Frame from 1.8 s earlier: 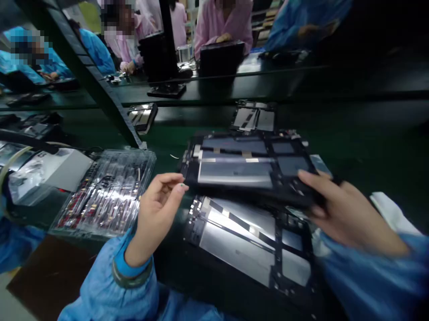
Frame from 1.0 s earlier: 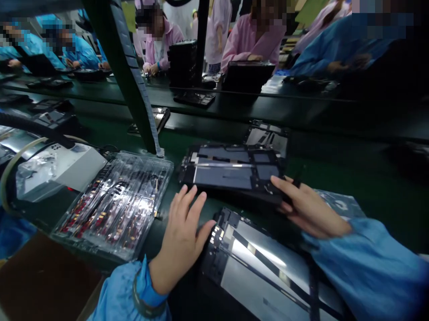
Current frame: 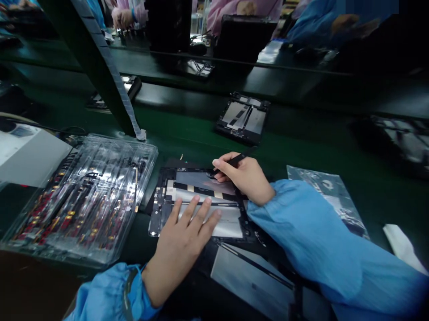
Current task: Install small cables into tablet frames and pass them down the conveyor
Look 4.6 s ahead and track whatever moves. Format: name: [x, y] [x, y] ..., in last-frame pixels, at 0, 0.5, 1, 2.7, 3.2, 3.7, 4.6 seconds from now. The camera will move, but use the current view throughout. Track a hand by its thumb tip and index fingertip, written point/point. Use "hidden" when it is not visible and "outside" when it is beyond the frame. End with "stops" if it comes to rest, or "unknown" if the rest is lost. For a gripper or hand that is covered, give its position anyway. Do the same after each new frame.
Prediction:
black tablet frame with silver panel: [204, 203] [217, 206] [212, 209] [337, 132] stops
black tablet frame with silver panel: [243, 118] [243, 118] [243, 118] [205, 103] [215, 160] [233, 262] [280, 291]
black tweezers: [229, 164] [285, 163] [237, 170] hidden outside [423, 283] outside
left hand: [203, 226]/[220, 213] [201, 225]/[220, 212] [199, 225]/[219, 211] [199, 111]/[181, 106] unknown
right hand: [211, 162]/[216, 165] [252, 160]/[256, 164] [212, 172]/[214, 173] outside [426, 290]/[412, 277] [384, 262]/[378, 253] outside/[390, 297]

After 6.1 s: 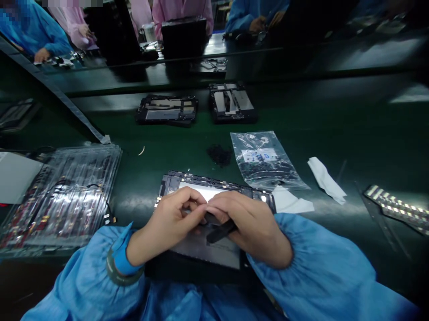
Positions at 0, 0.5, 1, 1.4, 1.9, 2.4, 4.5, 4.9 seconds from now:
black tweezers: [221, 232] [258, 188] [285, 156] [221, 197] [200, 237] [203, 239] [211, 208] [222, 209]
thin black flex cable: hidden hidden hidden [186, 204] [186, 195] [176, 201] [216, 184] [213, 187]
left hand: [210, 207]/[205, 207] [106, 202]/[91, 206] [100, 196]/[97, 195] [187, 221]/[183, 227] [182, 210]/[195, 208] [174, 206]/[187, 207] [143, 194]/[153, 175] [202, 200]/[213, 192]

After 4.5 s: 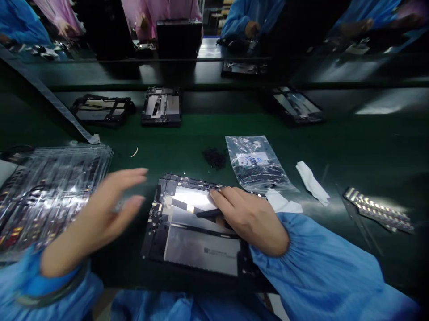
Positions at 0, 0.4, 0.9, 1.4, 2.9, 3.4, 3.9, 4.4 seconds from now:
black tablet frame with silver panel: [204, 227] [204, 227] [204, 227] [204, 227] [173, 178] [173, 178] [209, 230] [202, 231]
black tweezers: [209, 213] [221, 214] [230, 223] [229, 222] [297, 250] [298, 251] [299, 241] [233, 203]
thin black flex cable: [214, 188] [212, 192] [220, 197] [220, 197] hidden hidden [211, 198] [207, 196]
black foam pad: hidden hidden hidden hidden [223, 250] [223, 251] [211, 285] [211, 285]
left hand: [139, 201]/[150, 180] [201, 205]/[211, 197] [202, 204]/[214, 196] [202, 203]/[214, 196] [200, 212]/[194, 219] [196, 205]/[192, 217] [189, 190]/[180, 201] [189, 191]/[181, 197]
right hand: [223, 201]/[215, 195] [232, 203]/[217, 198] [245, 208]/[229, 200] [242, 207]/[229, 199] [264, 247]/[252, 234] [263, 246]/[253, 234] [264, 211]/[255, 198] [224, 195]/[224, 200]

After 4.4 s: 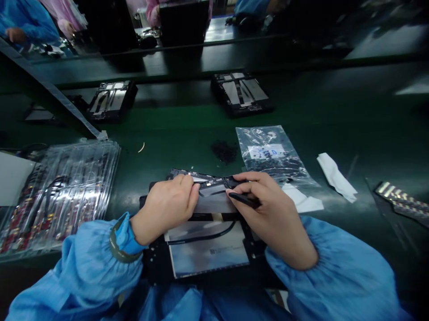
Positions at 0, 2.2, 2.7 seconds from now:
black tablet frame with silver panel: [211, 227] [134, 99] [134, 99]
black tablet frame with silver panel: [243, 93] hidden [212, 221]
black tweezers: [244, 199] hidden [366, 199]
left hand: [197, 186]/[189, 192] [155, 153]/[159, 150] [156, 185]/[160, 168]

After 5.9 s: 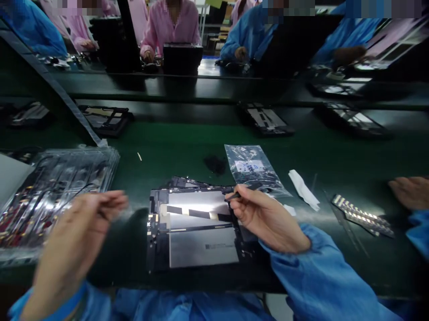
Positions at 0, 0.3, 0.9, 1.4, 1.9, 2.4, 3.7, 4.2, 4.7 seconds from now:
black tweezers: [235, 196] [228, 193] [240, 174] [228, 178] [203, 222] [233, 232] [259, 182] [251, 175] [208, 212]
thin black flex cable: [97, 201] [192, 195] [175, 190] [175, 188] [191, 201] [183, 199] [212, 207] [226, 198] [206, 189]
left hand: [120, 198]/[129, 207] [194, 201]/[196, 216] [181, 197]/[183, 196] [178, 195]/[183, 197] [191, 209]/[198, 209] [185, 209]/[191, 214] unknown
right hand: [235, 185]/[235, 193] [220, 190]/[222, 193] [216, 176]/[221, 179] [205, 182]/[209, 184] [199, 207]/[191, 203] [218, 214]/[213, 217] [226, 189]/[231, 191] [229, 178]/[234, 188] [221, 195]/[207, 193]

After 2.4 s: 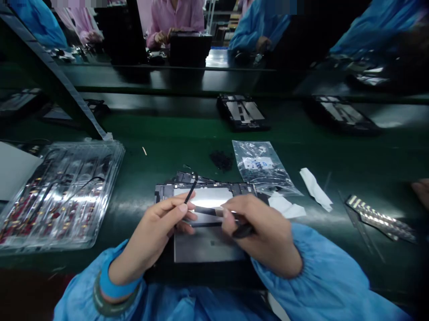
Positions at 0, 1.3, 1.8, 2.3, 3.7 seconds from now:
black tweezers: [241, 230] [271, 179] [264, 171] [213, 208] [234, 216]
thin black flex cable: [189, 194] [218, 204] [234, 195] [212, 185] [218, 191]
right hand: [225, 211]/[220, 214] [234, 185]/[239, 187] [239, 173]/[243, 184] [227, 191]/[213, 189] [245, 197]/[229, 192]

